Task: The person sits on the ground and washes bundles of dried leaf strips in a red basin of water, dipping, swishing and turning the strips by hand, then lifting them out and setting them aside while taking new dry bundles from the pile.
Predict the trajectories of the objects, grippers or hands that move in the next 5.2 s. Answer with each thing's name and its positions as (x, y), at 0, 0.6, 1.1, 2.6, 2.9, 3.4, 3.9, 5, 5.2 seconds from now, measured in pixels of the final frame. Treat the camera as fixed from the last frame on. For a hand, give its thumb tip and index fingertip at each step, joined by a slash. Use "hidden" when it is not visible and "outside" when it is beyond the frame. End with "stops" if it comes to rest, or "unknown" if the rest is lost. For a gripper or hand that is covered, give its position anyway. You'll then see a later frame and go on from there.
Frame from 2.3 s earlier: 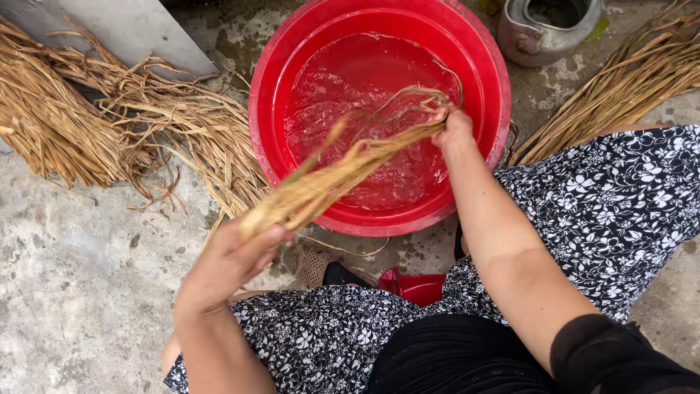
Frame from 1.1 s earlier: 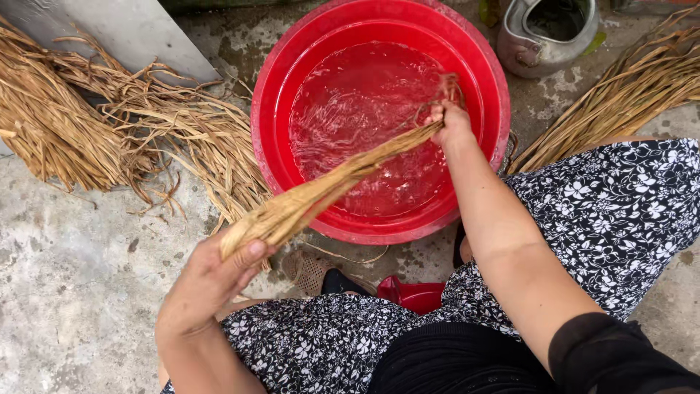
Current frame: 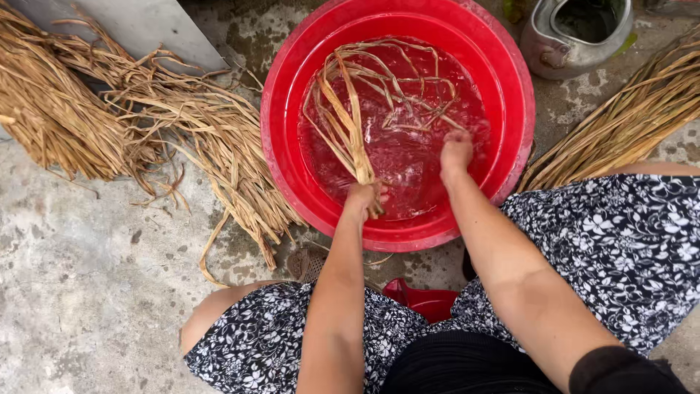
thick bundle of dried leaf strips: (348, 120) (366, 123) (357, 106) (375, 129) (363, 112) (350, 117) (359, 126) (371, 115) (368, 122)
left hand: (382, 176)/(388, 175) (411, 159)/(407, 170) (383, 136)/(407, 137) (431, 206)/(428, 193) (373, 156)/(388, 161) (363, 150)/(385, 161) (382, 158)/(382, 166) (398, 167)/(398, 162) (406, 183)/(405, 177)
right hand: (436, 126)/(438, 120) (422, 158)/(416, 163) (395, 145)/(405, 128) (397, 169)/(402, 166) (379, 166)/(378, 157) (373, 164)/(376, 144) (417, 152)/(413, 165) (404, 168)/(403, 169) (387, 177)/(385, 178)

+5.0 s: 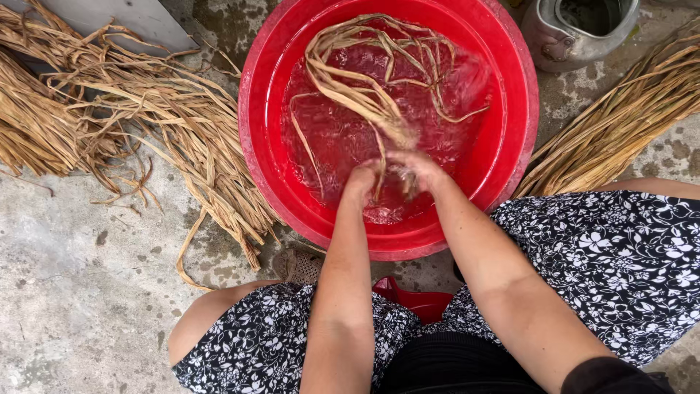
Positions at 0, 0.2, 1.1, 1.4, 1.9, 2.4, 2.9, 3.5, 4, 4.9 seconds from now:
thick bundle of dried leaf strips: (355, 96) (352, 103) (344, 120) (418, 79) (469, 5) (383, 103) (466, 80) (384, 69) (463, 62) (349, 97)
left hand: (383, 152)/(383, 146) (390, 169)/(390, 162) (339, 102)/(342, 103) (285, 77)/(293, 69) (341, 86)/(352, 105) (351, 57)/(350, 55) (277, 85)/(284, 84) (391, 69)/(432, 83) (249, 46)/(261, 46) (375, 153)/(371, 161)
right hand: (389, 153)/(388, 154) (372, 163)/(369, 164) (419, 155)/(423, 153) (541, 80)/(541, 81) (573, 38)/(581, 34) (447, 139)/(451, 130) (636, 74)/(632, 76) (459, 140)/(465, 141) (618, 74)/(615, 76) (396, 185)/(392, 181)

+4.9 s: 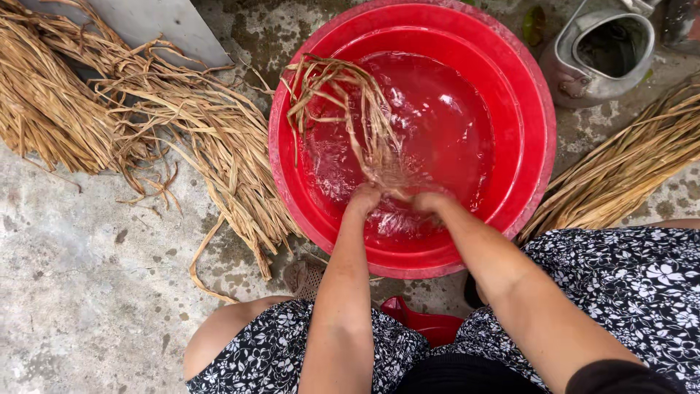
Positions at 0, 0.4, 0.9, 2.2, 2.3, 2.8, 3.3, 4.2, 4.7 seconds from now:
thick bundle of dried leaf strips: (366, 120) (372, 117) (460, 111) (371, 117) (377, 121) (370, 134) (506, 106) (597, 170) (597, 170)
left hand: (389, 176)/(383, 183) (407, 164)/(410, 174) (335, 102)/(338, 101) (390, 161)/(385, 175) (382, 169)/(380, 177) (398, 135)/(403, 133) (354, 114)/(356, 116) (320, 147)/(323, 144) (318, 156)/(319, 154)
right hand: (407, 208)/(403, 203) (421, 197)/(413, 185) (599, 118)/(585, 108) (421, 186)/(419, 176) (439, 178)/(440, 168) (441, 186)/(443, 187) (560, 98)/(564, 97) outside (516, 205)/(563, 208)

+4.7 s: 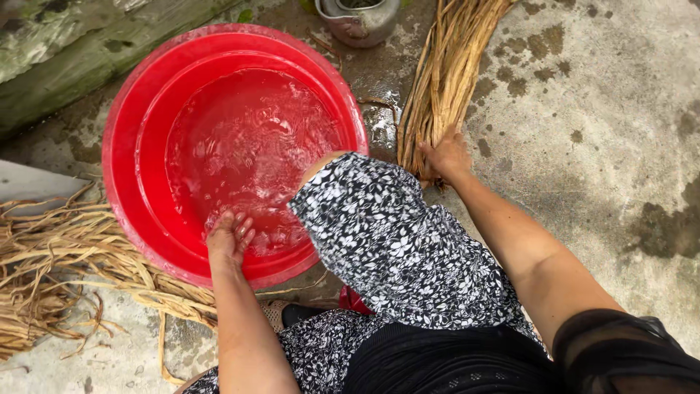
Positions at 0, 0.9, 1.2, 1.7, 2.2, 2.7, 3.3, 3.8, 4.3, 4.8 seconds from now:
thin bundle of dried leaf strips: hidden hidden hidden (190, 268) (101, 281) outside outside (253, 138) (269, 136) (265, 136)
left hand: (229, 209)/(232, 207) (171, 300)/(167, 304) (210, 280)/(204, 308) (222, 262)/(212, 290) (129, 273)/(141, 270) outside outside (285, 168)/(270, 165) (270, 219)/(250, 209) (273, 239)/(252, 230)
right hand: (418, 144)/(456, 123) (287, 135)/(265, 116) (356, 103)/(331, 90) (381, 105)/(361, 89) (342, 118)/(318, 101) (318, 115)/(297, 96) (310, 118)/(293, 99) (338, 98)/(325, 77) (305, 149)/(313, 112) (314, 148)/(325, 152)

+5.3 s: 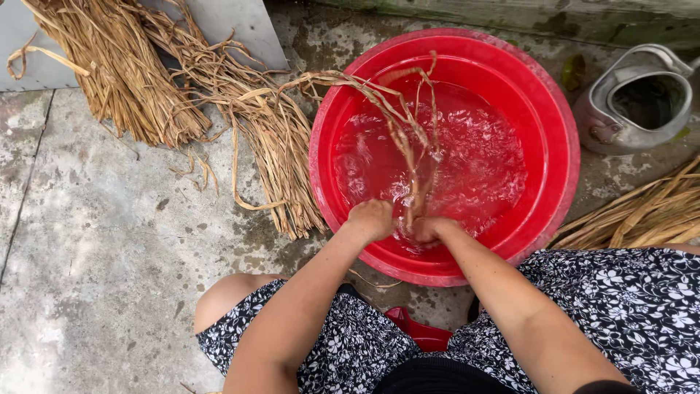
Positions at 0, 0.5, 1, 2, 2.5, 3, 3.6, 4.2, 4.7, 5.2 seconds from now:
thin bundle of dried leaf strips: (402, 137) (400, 147) (451, 113) (417, 140) (415, 131) (401, 132) (411, 128) (401, 125) (400, 141) (412, 131)
left hand: (401, 221)/(384, 211) (427, 167)/(431, 163) (465, 125)/(477, 83) (387, 216)/(377, 188) (411, 180)/(406, 151) (396, 162)/(392, 176) (381, 193)/(377, 207) (389, 191)/(391, 205) (283, 175)/(294, 183) (391, 183)/(394, 184)
right hand: (406, 237)/(408, 240) (419, 233)/(423, 224) (434, 234)/(423, 217) (453, 161)/(462, 167) (424, 139)/(418, 135) (405, 151)/(399, 162) (506, 126)/(491, 133) (411, 148)/(403, 166) (524, 132)/(508, 140) (384, 158)/(370, 174)

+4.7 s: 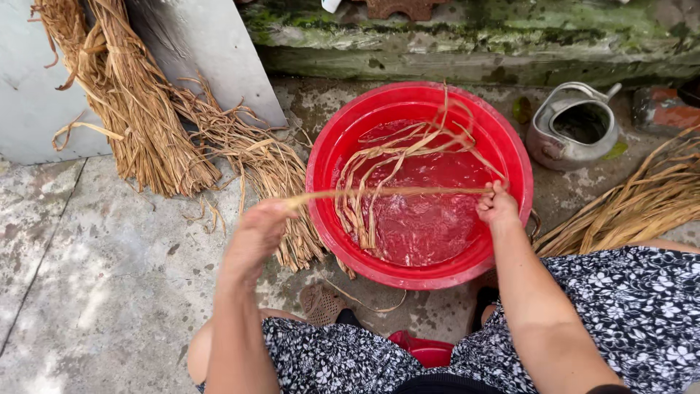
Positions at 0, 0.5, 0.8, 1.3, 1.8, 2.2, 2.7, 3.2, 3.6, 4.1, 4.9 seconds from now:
thin bundle of dried leaf strips: (383, 175) (392, 167) (397, 177) (395, 165) (395, 162) (390, 178) (388, 160) (398, 179) (382, 175) (382, 173) (389, 168)
left hand: (285, 208)/(295, 214) (381, 214)/(384, 217) (339, 224)/(347, 232) (278, 204)/(288, 198) (379, 214)/(382, 226) (333, 193)/(343, 205) (284, 198)/(292, 187) (353, 228)/(363, 230) (163, 191)/(190, 192) (325, 198)/(330, 196) (364, 217)/(361, 224)
right hand: (493, 167)/(481, 174) (373, 194)/(362, 210) (439, 183)/(430, 196) (451, 174)/(422, 186) (397, 187)/(394, 200) (470, 173)/(458, 181) (466, 164)/(437, 175) (418, 192)/(413, 202) (495, 184)/(480, 187) (418, 227)/(416, 226) (373, 196)/(370, 200)

